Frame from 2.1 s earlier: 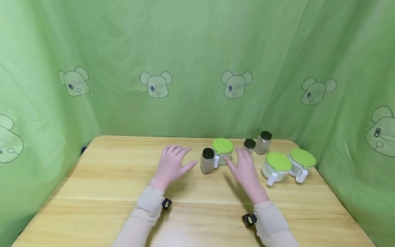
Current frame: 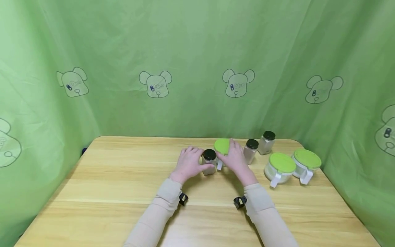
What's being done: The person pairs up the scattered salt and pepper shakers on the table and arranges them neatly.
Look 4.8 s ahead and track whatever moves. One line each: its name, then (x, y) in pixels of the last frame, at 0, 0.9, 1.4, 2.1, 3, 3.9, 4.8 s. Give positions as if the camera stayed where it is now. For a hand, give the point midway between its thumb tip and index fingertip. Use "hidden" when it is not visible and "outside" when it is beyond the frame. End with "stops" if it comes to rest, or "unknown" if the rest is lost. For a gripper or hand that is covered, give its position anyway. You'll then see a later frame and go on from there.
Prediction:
glass shaker with black lid: (209, 162) (209, 163) (207, 162) (200, 156) (190, 154) (171, 158) (154, 158)
white seasoning pot with green lid: (223, 152) (224, 152) (224, 152) (224, 149) (217, 149) (209, 152) (201, 156)
left hand: (219, 159) (219, 159) (218, 158) (211, 152) (200, 151) (182, 154) (165, 154)
right hand: (234, 145) (235, 146) (236, 145) (235, 143) (228, 144) (220, 146) (210, 151)

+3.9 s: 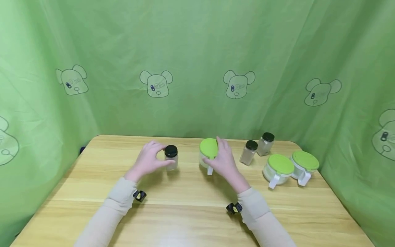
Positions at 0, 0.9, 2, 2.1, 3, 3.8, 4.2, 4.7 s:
glass shaker with black lid: (172, 158) (154, 158) (137, 162) (135, 161) (120, 164) (112, 168) stops
white seasoning pot with green lid: (209, 152) (201, 156) (185, 160) (184, 160) (165, 164) (149, 166) (144, 167) (137, 169)
left hand: (182, 154) (165, 154) (147, 157) (145, 157) (130, 159) (122, 163) stops
right hand: (220, 147) (210, 151) (195, 155) (193, 155) (175, 159) (159, 161) (154, 161) (148, 163)

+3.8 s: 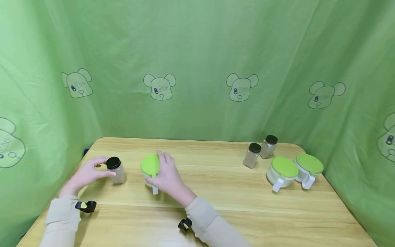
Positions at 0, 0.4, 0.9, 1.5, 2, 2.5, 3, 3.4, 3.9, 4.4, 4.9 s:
white seasoning pot with green lid: (152, 169) (148, 170) (141, 171) (140, 171) (138, 171) (136, 172) stops
left hand: (125, 165) (124, 167) (123, 167) (122, 167) (122, 167) (122, 167) (122, 167) (122, 167) (122, 166) (119, 161) (121, 158)
right hand: (162, 163) (157, 164) (151, 165) (150, 165) (148, 165) (146, 166) (142, 167) (141, 168) (139, 167) (143, 163) (152, 165)

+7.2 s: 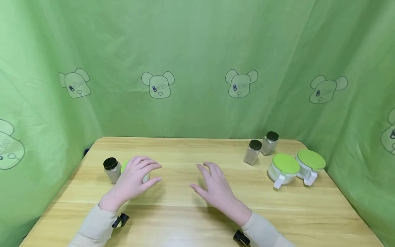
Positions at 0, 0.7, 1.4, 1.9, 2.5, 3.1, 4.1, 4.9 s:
left hand: (171, 172) (183, 175) (203, 172) (220, 167) (239, 161) (249, 154) (256, 151) (260, 147)
right hand: (204, 173) (223, 171) (242, 171) (255, 164) (275, 155) (288, 152) (293, 160) (293, 162)

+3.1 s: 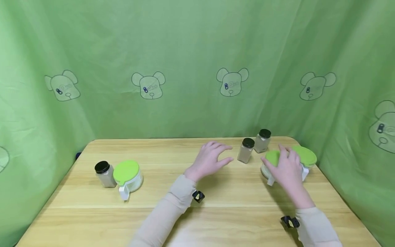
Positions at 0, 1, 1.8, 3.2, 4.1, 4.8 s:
left hand: (241, 152) (249, 149) (254, 145) (257, 148) (256, 149) (253, 148)
right hand: (280, 150) (285, 158) (286, 159) (281, 157) unknown

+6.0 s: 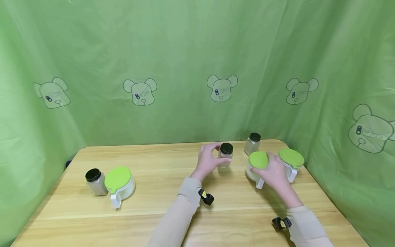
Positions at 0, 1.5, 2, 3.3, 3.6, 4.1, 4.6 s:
glass shaker with black lid: (225, 155) (210, 158) (203, 159) (184, 167) (180, 169) (175, 170) (170, 171)
white seasoning pot with green lid: (258, 167) (244, 165) (237, 163) (216, 165) (211, 166) (205, 168) (197, 168)
left hand: (236, 152) (221, 155) (214, 156) (196, 163) (191, 164) (185, 165) (181, 166)
right hand: (268, 159) (254, 158) (247, 156) (226, 159) (222, 160) (214, 161) (207, 162)

